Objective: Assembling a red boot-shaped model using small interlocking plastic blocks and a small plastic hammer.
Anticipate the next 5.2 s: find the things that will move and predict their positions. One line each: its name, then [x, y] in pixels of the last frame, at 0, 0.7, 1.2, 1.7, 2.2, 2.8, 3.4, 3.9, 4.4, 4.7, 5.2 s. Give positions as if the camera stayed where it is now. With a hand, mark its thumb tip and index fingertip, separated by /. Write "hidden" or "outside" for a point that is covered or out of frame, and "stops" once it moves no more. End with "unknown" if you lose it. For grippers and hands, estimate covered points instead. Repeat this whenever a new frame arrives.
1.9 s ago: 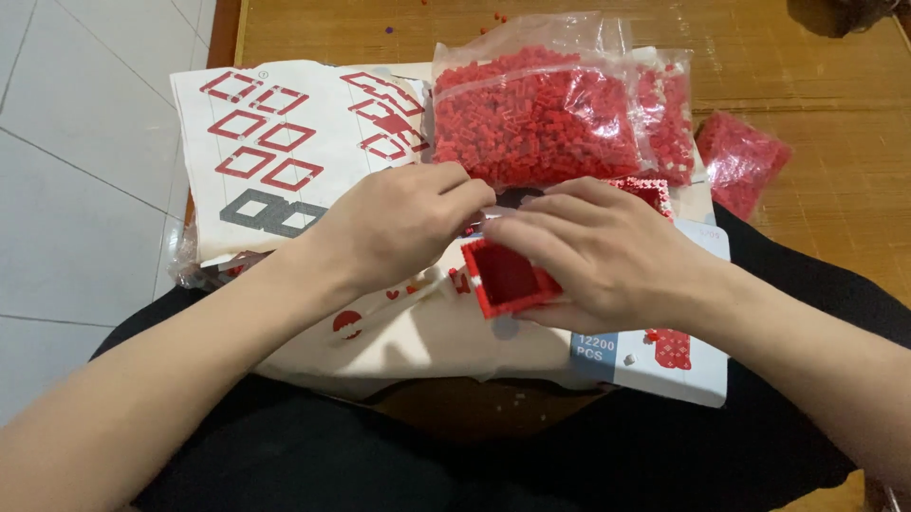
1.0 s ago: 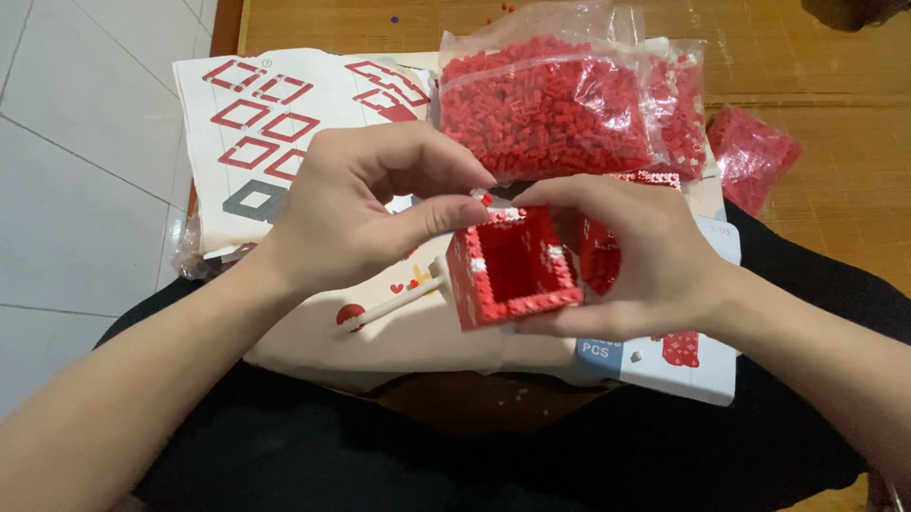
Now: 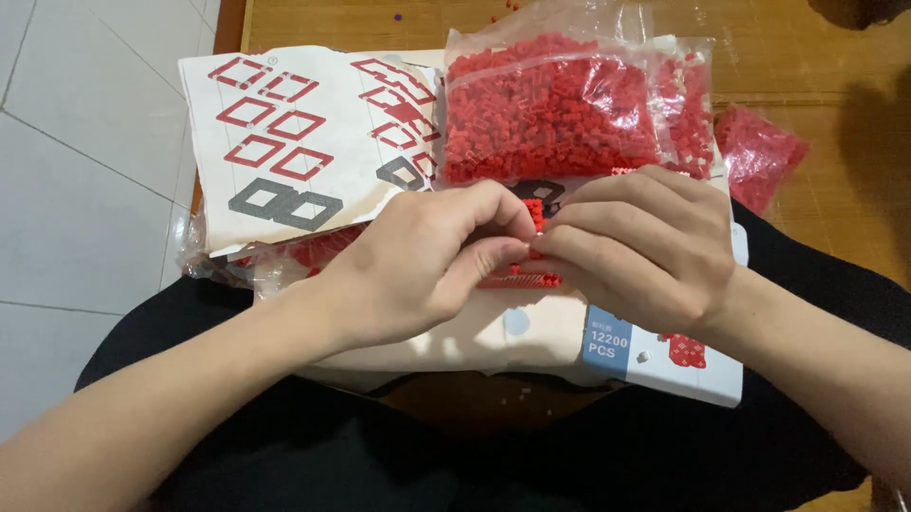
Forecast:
red block boot model: [524, 249] [511, 243] [508, 247] [511, 248] [508, 246] [509, 247] [845, 151] [567, 266] [556, 278] [525, 236] [503, 240]
small white plastic hammer: [410, 298] [410, 298] [410, 298] [410, 298] [410, 298] [410, 298] [410, 298] hidden hidden hidden [427, 277]
left hand: [506, 246]/[519, 238] [433, 259]/[424, 260] [450, 238]/[455, 223] [503, 213]/[509, 203] [497, 209]/[512, 197] [488, 220]/[506, 208] [522, 329]/[533, 144] [569, 253]/[579, 186] [536, 261]/[551, 186] [465, 222]/[529, 170] [388, 310]/[377, 284]
right hand: [535, 251]/[549, 240] [525, 321]/[534, 183] [530, 310]/[523, 196] [527, 298]/[537, 203] [524, 292]/[540, 201] [519, 283]/[536, 203] [835, 178]/[779, 83] [601, 322]/[600, 127] [587, 340]/[559, 155] [521, 293]/[537, 132] [489, 290]/[512, 169]

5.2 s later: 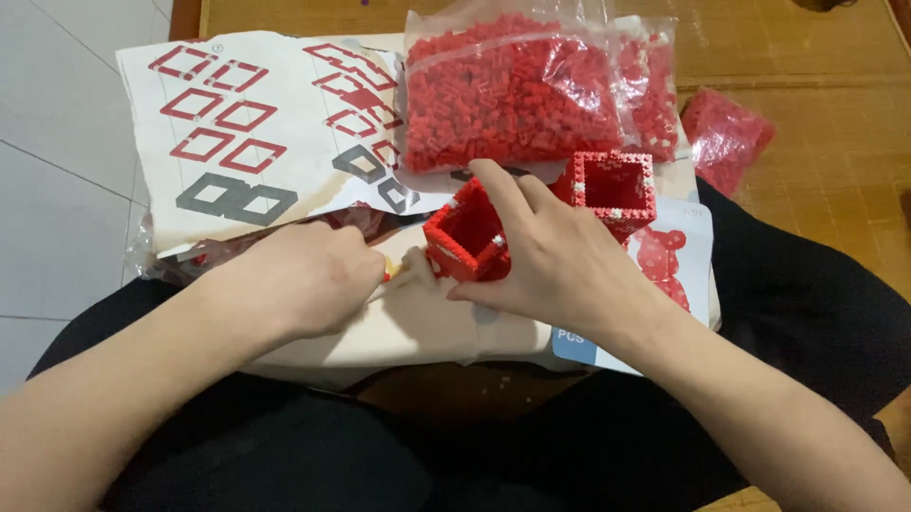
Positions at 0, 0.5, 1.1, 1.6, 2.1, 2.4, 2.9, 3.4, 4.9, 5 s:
red block boot model: [470, 235] [486, 264] [479, 256] [477, 259] [478, 258] [481, 259] [482, 263] [489, 261] [475, 232] [476, 235]
small white plastic hammer: [399, 273] [422, 268] [410, 240] [375, 268] [402, 240] [400, 241] [381, 254] [379, 220] [419, 176] [394, 145]
left hand: [359, 307]/[348, 281] [341, 297]/[334, 306] [320, 274]/[327, 271] [307, 296]/[308, 293] [309, 274]/[322, 292] [318, 284]/[330, 280] [290, 297]/[293, 302] [308, 273]/[309, 268] [341, 182]/[338, 170] [332, 166]/[321, 157]
right hand: [459, 285]/[476, 162] [515, 296]/[461, 191] [516, 308]/[480, 158] [487, 308]/[480, 150] [498, 309]/[479, 144] [503, 310]/[482, 149] [507, 306]/[484, 147] [517, 308]/[451, 244] [483, 273]/[466, 190] [485, 274]/[459, 188]

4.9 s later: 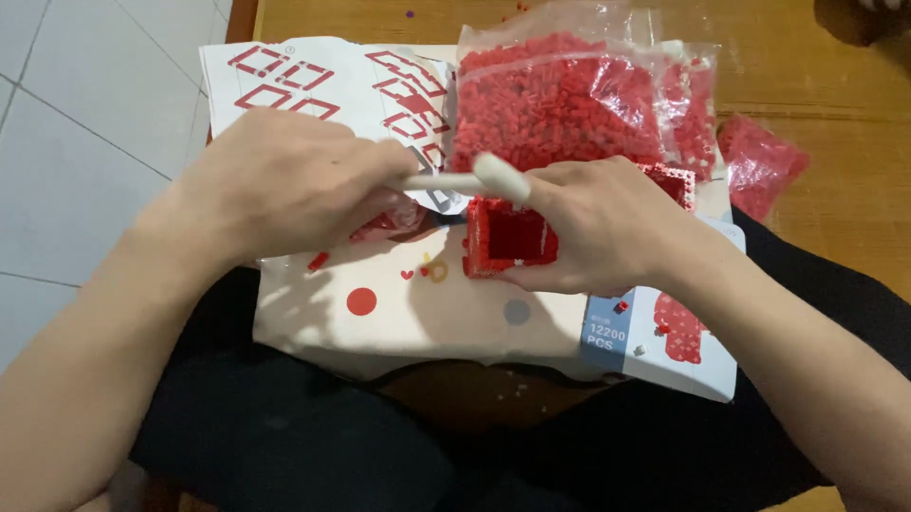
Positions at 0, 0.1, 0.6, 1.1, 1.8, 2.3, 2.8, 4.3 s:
red block boot model: [510, 238] [510, 241] [508, 241] [512, 240] [513, 240] [551, 240] [603, 239] [543, 260]
small white plastic hammer: [463, 182] [446, 152] [451, 164] [439, 220] [413, 268] [445, 299] [458, 283] [458, 283]
left hand: [390, 184]/[389, 172] [384, 168]/[377, 159] [365, 196]/[358, 187] [380, 242]/[353, 230] [362, 291]/[338, 296] [392, 277]/[394, 278] [476, 242]/[467, 230] [465, 256]/[449, 249]

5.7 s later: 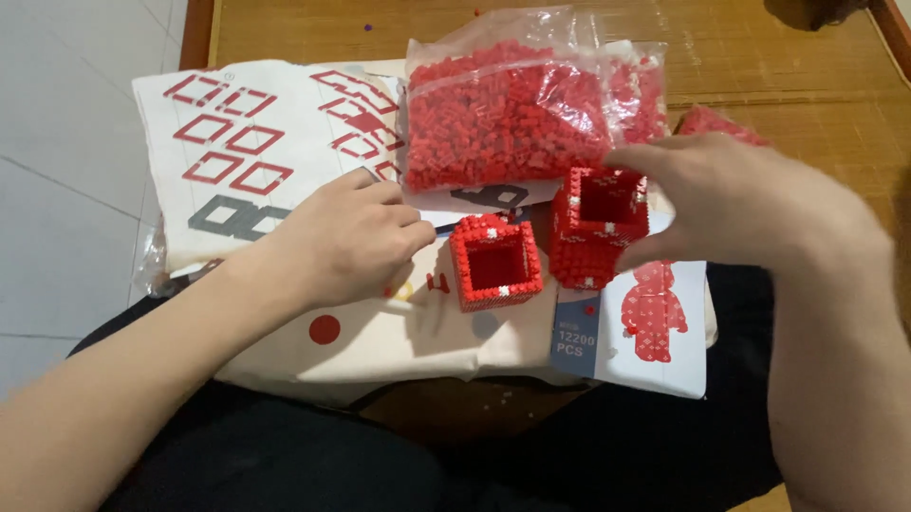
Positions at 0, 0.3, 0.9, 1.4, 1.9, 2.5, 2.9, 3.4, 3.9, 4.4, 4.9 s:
red block boot model with white-flecked rim: [599, 223] [583, 232] [579, 196] stops
left hand: [400, 255]/[401, 243] [420, 292]/[409, 261] [422, 287]/[416, 279] [427, 265]/[418, 263] [422, 245]/[444, 234] [441, 292]/[466, 286] [454, 298]/[457, 293] [458, 297]/[466, 296] [457, 298]/[473, 292] [467, 299]/[471, 289] [455, 303]/[482, 278]
right hand: [636, 262]/[618, 155] [628, 253]/[603, 177] [578, 312]/[581, 322] [589, 313]/[579, 326] [637, 337]/[608, 323] [549, 296]/[552, 283] [544, 291]/[540, 270] [547, 291]/[552, 270] [546, 287]/[565, 273] [550, 288]/[542, 274] [521, 293]/[529, 279]

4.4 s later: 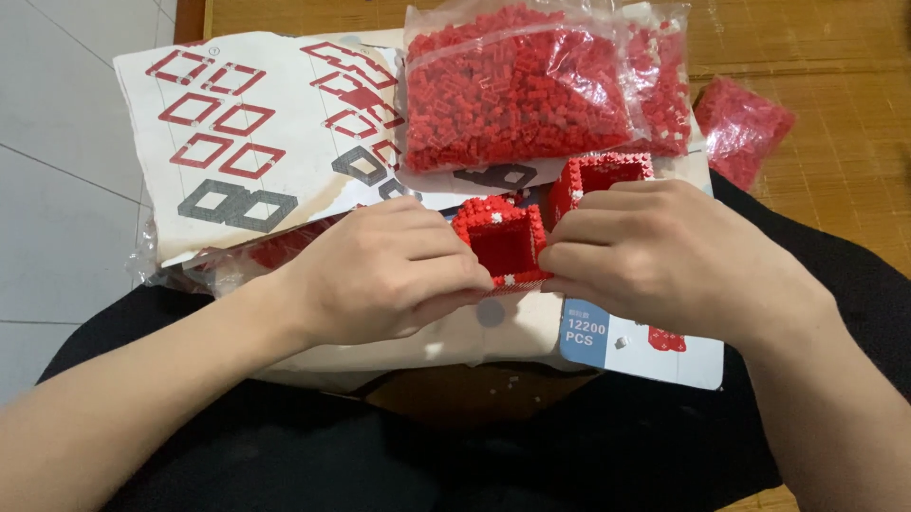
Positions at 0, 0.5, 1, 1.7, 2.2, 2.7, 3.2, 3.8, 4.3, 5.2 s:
red block boot model with white-flecked rim: [604, 178] [604, 178] [604, 178] [604, 178] [604, 178] [604, 178] [604, 178] [604, 178] [604, 178] [600, 218]
left hand: [477, 292]/[481, 281] [463, 295]/[493, 270] [481, 297]/[502, 273] [497, 289]/[496, 288] [507, 289]/[496, 286] [322, 228]/[331, 200] [211, 308]/[196, 314] [204, 285]/[195, 297] [192, 295]/[183, 314] [199, 289]/[185, 308]
right hand: [565, 279]/[558, 265] [535, 286]/[544, 270] [536, 282]/[539, 267] [557, 279]/[559, 262] [542, 275]/[546, 262] [525, 302]/[515, 275] [543, 281]/[547, 266] [569, 274]/[559, 222] [660, 228]/[657, 157] [662, 238]/[605, 109]

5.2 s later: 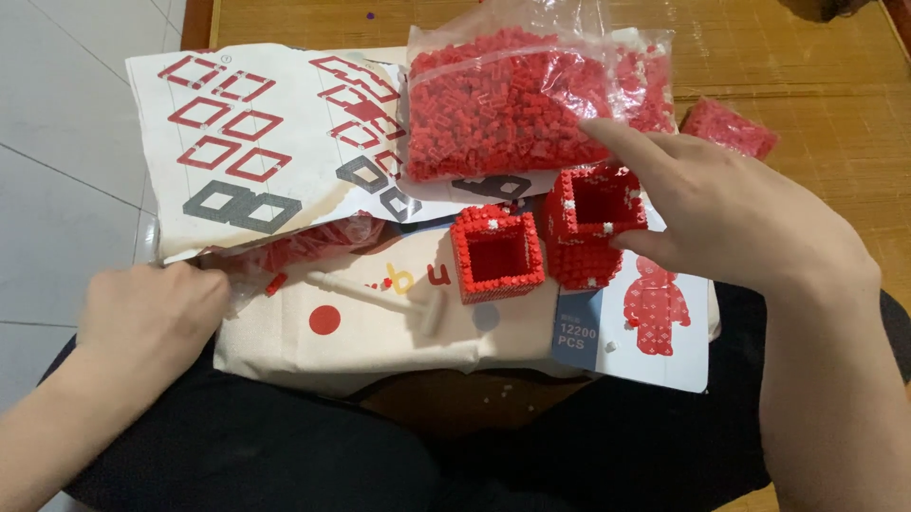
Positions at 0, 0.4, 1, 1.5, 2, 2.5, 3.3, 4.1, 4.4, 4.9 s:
red block boot model: [497, 253] [497, 253] [497, 257] [496, 260] [488, 260] [502, 249] [517, 233] [518, 217] [508, 206] [494, 203]
red block boot model with white-flecked rim: [594, 220] [606, 188] stops
left hand: [202, 288]/[188, 307] [196, 285]/[184, 304] [205, 286]/[191, 298] [210, 293]/[194, 303] [282, 351]/[304, 324] [474, 287]/[500, 258] [476, 272]/[479, 243] [468, 260]/[480, 233] [450, 252]/[469, 223] [442, 238]/[456, 216]
right hand: [652, 244]/[598, 122] [576, 286]/[562, 122] [513, 298]/[485, 193] [512, 298]/[486, 195] [499, 299]/[467, 199] [499, 304]/[493, 164] [508, 291]/[575, 85] [502, 283]/[585, 74] [491, 273]/[571, 66] [486, 262]/[550, 74]

